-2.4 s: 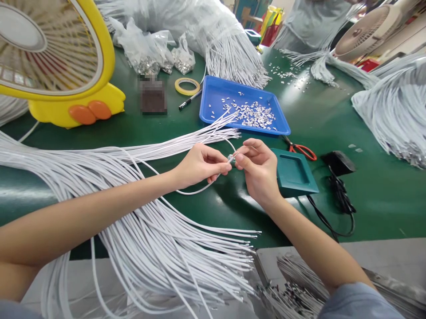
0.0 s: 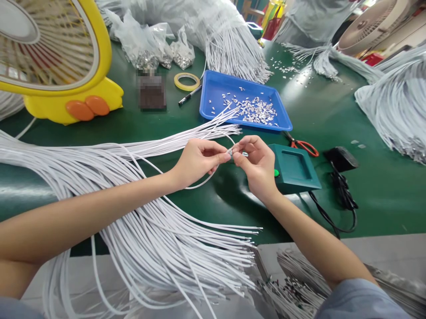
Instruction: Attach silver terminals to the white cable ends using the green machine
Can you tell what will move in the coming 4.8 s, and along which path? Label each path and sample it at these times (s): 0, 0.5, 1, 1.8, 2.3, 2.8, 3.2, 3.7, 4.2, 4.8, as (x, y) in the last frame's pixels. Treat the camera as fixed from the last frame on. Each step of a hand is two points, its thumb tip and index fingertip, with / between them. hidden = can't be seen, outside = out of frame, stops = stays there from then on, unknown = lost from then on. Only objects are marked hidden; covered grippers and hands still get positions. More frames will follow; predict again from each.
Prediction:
left hand: (234, 157)/(228, 159) (239, 163)/(234, 171) (237, 154)/(232, 162) (238, 158)/(232, 168) (237, 164)/(235, 167) (239, 159)/(235, 165) (238, 159)/(232, 169) (241, 157)/(232, 166) stops
right hand: (232, 152)/(239, 146) (243, 153)/(246, 141) (240, 153)/(242, 140) (237, 151)/(241, 137) (236, 153)/(242, 141) (240, 151)/(242, 140) (233, 154)/(240, 141) (240, 154)/(234, 142) (241, 149)/(232, 148) (239, 150)/(230, 154)

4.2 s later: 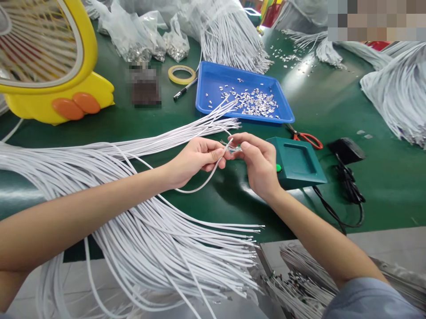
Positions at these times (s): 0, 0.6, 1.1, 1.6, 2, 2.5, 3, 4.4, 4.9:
white cable: (187, 191) (188, 189) (185, 193) (150, 195) (176, 194) (185, 186) (178, 188) (180, 189) (174, 197)
left hand: (238, 150)/(229, 161) (234, 156)/(228, 160) (233, 157)/(229, 164) (224, 145)/(221, 153) (233, 146)/(228, 153) (229, 151)/(226, 159) (220, 153)/(227, 140) (223, 160)/(223, 147) (224, 150)/(226, 137)
right hand: (239, 143)/(229, 142) (236, 145)/(227, 149) (231, 147)/(229, 155) (231, 149)/(233, 162) (235, 141)/(232, 128) (231, 147)/(232, 155) (248, 147)/(246, 141) (242, 148)/(242, 151) (279, 131)/(262, 123)

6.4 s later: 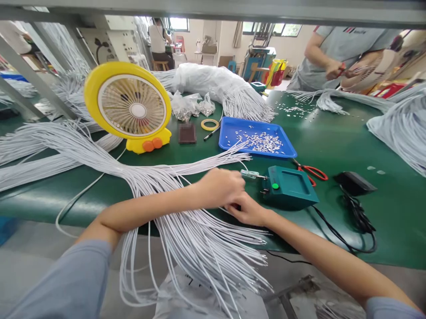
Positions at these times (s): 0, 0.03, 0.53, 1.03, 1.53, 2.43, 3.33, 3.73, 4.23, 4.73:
white cable: (193, 185) (187, 180) (192, 165) hidden hidden hidden hidden hidden hidden hidden
left hand: (237, 193)/(233, 194) (232, 181)/(228, 182) (227, 167)/(224, 172) (266, 197)/(259, 213) (243, 173)/(241, 175) (244, 183)/(239, 191) (241, 177)/(240, 185) (242, 181)/(241, 189) stops
right hand: (226, 209)/(219, 212) (226, 209)/(219, 212) (227, 217)/(215, 217) (226, 226)/(217, 228) (245, 189)/(239, 185) (239, 182)/(237, 179) (247, 175)/(245, 173) (241, 184)/(239, 182) (255, 173)/(254, 177) (243, 180)/(249, 169)

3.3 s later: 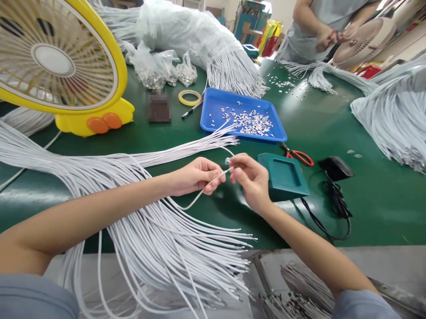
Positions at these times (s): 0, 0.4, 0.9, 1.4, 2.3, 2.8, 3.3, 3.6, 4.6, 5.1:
left hand: (226, 172)/(223, 181) (226, 177)/(225, 186) (227, 180)/(223, 188) (228, 179)/(223, 184) (230, 176)/(225, 180) (231, 179)/(225, 182) (230, 178)/(226, 181) (228, 177)/(226, 181) (226, 169)/(223, 174) (228, 176)/(227, 180)
right hand: (234, 168)/(231, 164) (225, 180)/(222, 177) (244, 165)/(243, 170) (228, 173)/(237, 158) (234, 169)/(236, 154) (229, 171)/(233, 156) (230, 171)/(233, 155) (227, 173)/(230, 160) (231, 170)/(230, 156) (226, 169)/(233, 149)

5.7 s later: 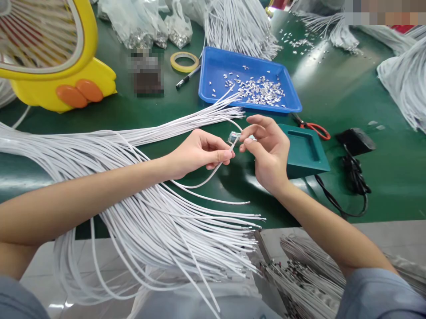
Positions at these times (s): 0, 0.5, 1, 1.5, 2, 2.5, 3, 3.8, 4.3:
white cable: (191, 187) (192, 189) (194, 184) (195, 186) (194, 189) (191, 187) (177, 183) (185, 193) (185, 193)
left hand: (239, 158)/(234, 160) (240, 165)/(230, 162) (242, 164)/(235, 159) (240, 155)/(235, 161) (240, 158)/(231, 167) (236, 158)/(231, 163) (222, 146)/(227, 151) (234, 151)/(228, 157) (240, 154)/(233, 161)
right hand: (242, 138)/(246, 121) (236, 144)/(244, 119) (234, 145)/(239, 121) (245, 139)/(242, 121) (233, 150)/(237, 119) (231, 150)/(235, 126) (231, 154)/(225, 139) (231, 144)/(225, 145) (235, 145)/(234, 153)

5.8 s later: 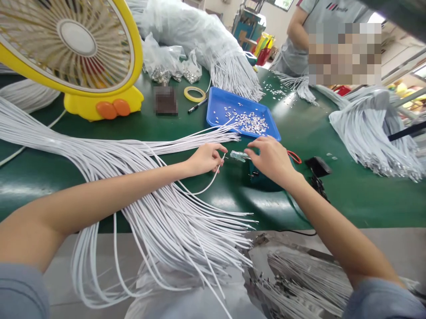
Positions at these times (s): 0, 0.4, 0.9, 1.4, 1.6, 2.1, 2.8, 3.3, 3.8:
white cable: (194, 194) (195, 193) (195, 193) (193, 193) (194, 193) (207, 192) stops
left hand: (220, 161)/(227, 155) (224, 162)/(227, 155) (222, 163)/(224, 156) (221, 163)/(224, 155) (230, 161)/(231, 152) (247, 164)/(242, 165) (244, 164)/(235, 164) (244, 161)/(237, 163) (245, 163)/(238, 167)
right hand: (247, 148)/(247, 147) (243, 162)/(247, 163) (237, 164)/(240, 166) (254, 148)/(248, 144) (267, 141)/(255, 136) (244, 156)/(239, 150) (244, 159)/(237, 153) (242, 160)/(242, 143) (236, 159)/(241, 146)

